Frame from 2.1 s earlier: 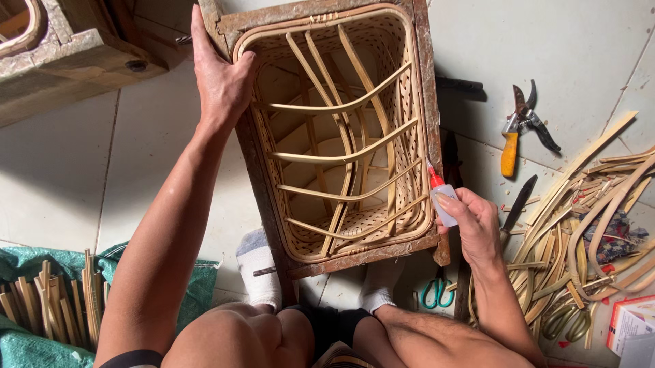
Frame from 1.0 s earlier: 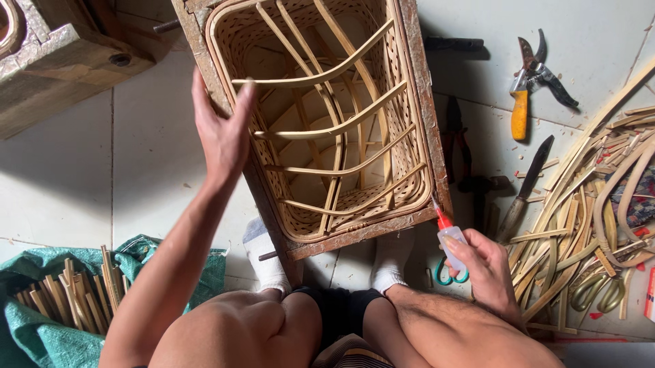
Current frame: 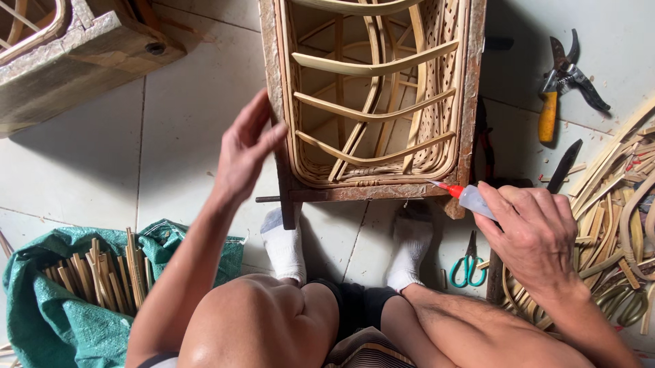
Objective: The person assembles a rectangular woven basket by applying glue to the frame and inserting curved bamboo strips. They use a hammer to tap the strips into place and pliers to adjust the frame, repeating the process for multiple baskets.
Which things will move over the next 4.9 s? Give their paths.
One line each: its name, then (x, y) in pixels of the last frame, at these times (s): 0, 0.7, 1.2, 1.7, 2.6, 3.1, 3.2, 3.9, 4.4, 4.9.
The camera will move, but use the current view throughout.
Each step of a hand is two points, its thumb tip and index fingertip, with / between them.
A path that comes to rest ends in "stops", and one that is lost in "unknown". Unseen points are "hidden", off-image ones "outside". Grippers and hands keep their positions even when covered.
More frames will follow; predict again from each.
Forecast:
wooden mold with woven bamboo basket: (375, 70) (370, 67) (372, 67) (375, 70) (369, 67) (377, 59) stops
small glue bottle with red cap: (474, 200) (445, 205) (422, 200) (398, 199) (367, 197) (292, 123) (288, 127) (263, 71) (266, 36) outside
left hand: (284, 132)/(266, 89) (300, 198)/(274, 146) (299, 199)/(274, 148) (299, 201)/(274, 150) (298, 204)/(276, 154) (295, 197)/(281, 156) (294, 197)/(281, 155) (298, 197)/(284, 155) stops
right hand: (481, 213)/(483, 186) (451, 218)/(454, 191) (430, 216)/(428, 186) (406, 214)/(400, 183) (373, 212)/(367, 178) (304, 118)/(278, 104) (299, 115)/(274, 108) (270, 52)/(251, 47) (269, 9)/(249, 12) outside

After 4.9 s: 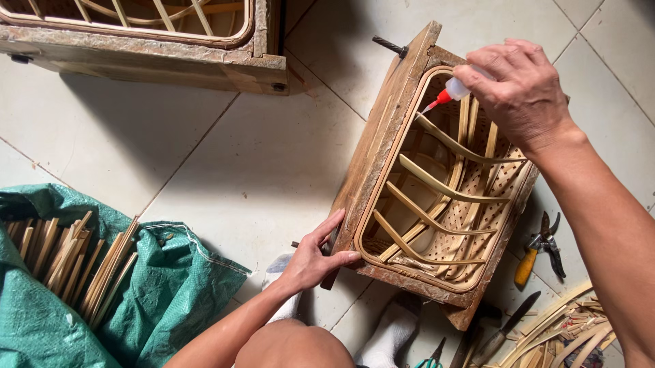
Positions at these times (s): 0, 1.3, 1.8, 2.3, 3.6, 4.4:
wooden mold with woven bamboo basket: (450, 179) (451, 188) (448, 187) (449, 189) (440, 192) (430, 191)
small glue bottle with red cap: (456, 89) (502, 96) (513, 101) (534, 117) (566, 146) (529, 201)
right hand: (468, 68)/(461, 70) (505, 111)/(515, 88) (518, 114)/(526, 99) (537, 131)/(548, 115) (570, 157)/(581, 145) (539, 199)/(518, 203)

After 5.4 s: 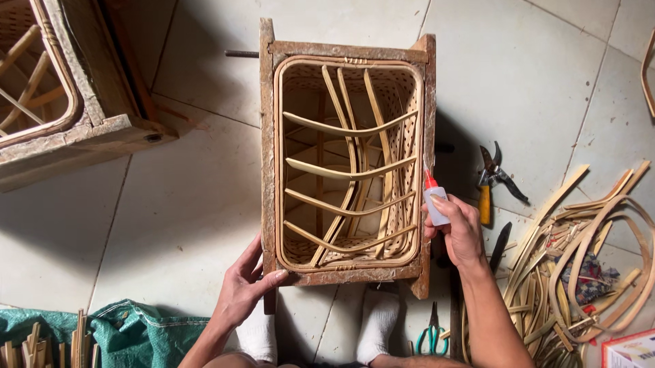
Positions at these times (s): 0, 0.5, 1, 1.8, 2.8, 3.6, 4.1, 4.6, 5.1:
small glue bottle with red cap: (436, 202) (438, 231) (433, 254) (452, 279) (418, 278) (384, 276) (366, 279) (351, 278) (306, 211)
left hand: (284, 274)/(265, 228) (285, 276)/(267, 229) (287, 277)/(269, 232) (286, 271)/(267, 232) (281, 269)/(266, 229) (282, 276)/(261, 227) (282, 277)/(262, 229) (284, 279)/(264, 230) (274, 265)/(265, 233)
right hand: (441, 197)/(427, 206) (445, 229)/(428, 234) (439, 251)/(425, 259) (450, 291)/(458, 262) (425, 290)/(425, 265) (392, 289)/(387, 261) (377, 294)/(369, 264) (362, 297)/(352, 264) (320, 204)/(297, 192)

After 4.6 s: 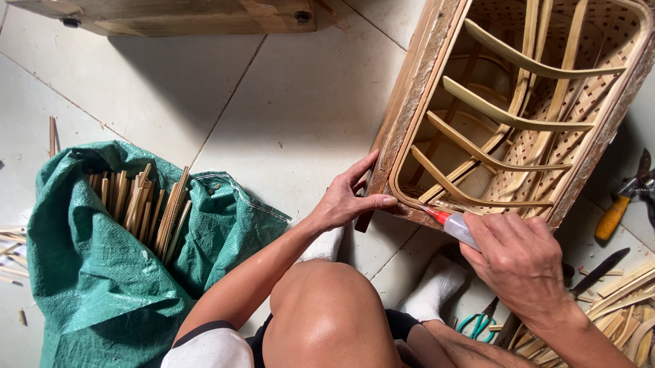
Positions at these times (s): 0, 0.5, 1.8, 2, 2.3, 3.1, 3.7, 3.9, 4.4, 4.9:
wooden mold with woven bamboo basket: (520, 106) (510, 102) (506, 100) (508, 104) (507, 107) (509, 114) (505, 116) (503, 115) (501, 115) (495, 121)
small glue bottle with red cap: (458, 228) (459, 139) (469, 43) (463, 45) (486, 3) outside outside outside outside outside
left hand: (389, 202)/(377, 150) (383, 185)/(375, 154) (386, 186)/(378, 154) (387, 187)/(378, 154) (387, 189)/(378, 155) (388, 192)/(376, 156) (388, 190)/(377, 153) (387, 190)/(376, 154) (384, 188)/(373, 153) (378, 187)/(369, 152)
right hand: (461, 250)/(469, 214) (478, 136)/(461, 113) (495, 23)/(478, 17) (487, 27)/(470, 20) outside outside outside outside outside outside

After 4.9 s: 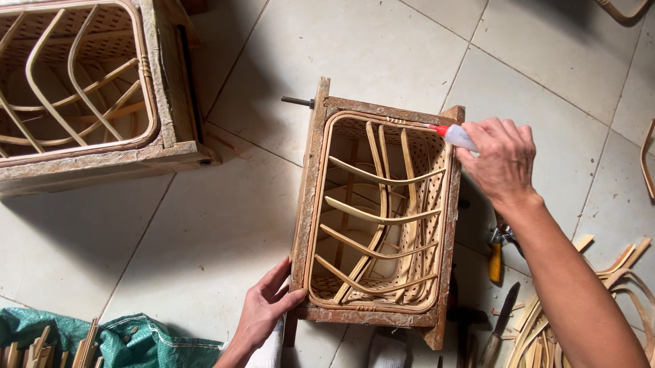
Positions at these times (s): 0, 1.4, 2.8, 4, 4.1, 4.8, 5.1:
wooden mold with woven bamboo basket: (379, 213) (382, 216) (387, 191) (363, 192) (364, 193) (369, 191) (369, 191)
small glue bottle with red cap: (457, 136) (411, 128) (469, 221) stops
red and black handled pliers: hidden hidden (443, 266) (362, 290) (360, 290) stops
left hand: (301, 293)/(288, 259) (307, 295)/(293, 260) (281, 267)/(269, 252) (283, 278)/(288, 295) (286, 282)/(292, 297) (298, 280)/(296, 294) (297, 281)/(296, 294)
right hand: (461, 145)/(464, 128) (419, 136)/(422, 120) (472, 248)/(483, 242) (399, 319)/(381, 284) (399, 316)/(382, 283) (404, 297)/(404, 289) (399, 296)/(406, 288)

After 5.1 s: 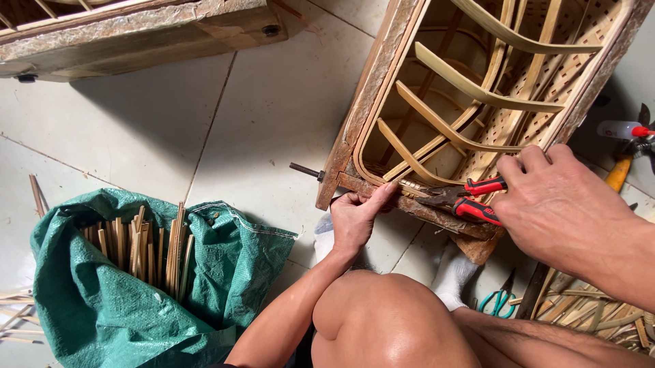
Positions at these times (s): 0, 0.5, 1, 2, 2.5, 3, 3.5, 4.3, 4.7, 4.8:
wooden mold with woven bamboo basket: (491, 80) (493, 75) (483, 78) (489, 94) (497, 89) (482, 73) (464, 77) (471, 97) (455, 101) (460, 99)
small glue bottle with red cap: (621, 130) (621, 130) (621, 130) (621, 130) (621, 130) (621, 130) (621, 130) (612, 86) (592, 32) (592, 25)
red and black handled pliers: (463, 198) (493, 192) (404, 173) (627, 192) (537, 214) (518, 193) stops
left hand: (386, 187)/(382, 201) (385, 192)/(378, 205) (389, 194)/(380, 208) (365, 195)/(347, 184) (376, 174)/(356, 145) (409, 218)/(427, 195) (407, 206)/(431, 177) (373, 193)/(381, 160) (344, 149)/(320, 111) (344, 150)/(320, 112)
right hand: (525, 214)/(536, 205) (554, 219)/(529, 175) (463, 164)/(471, 156) (581, 224)/(556, 207) (515, 231)/(516, 236) (495, 224)/(511, 214) (563, 170)/(597, 162) (596, 99)/(622, 77) (577, 51)/(604, 18) (578, 44)/(603, 12)

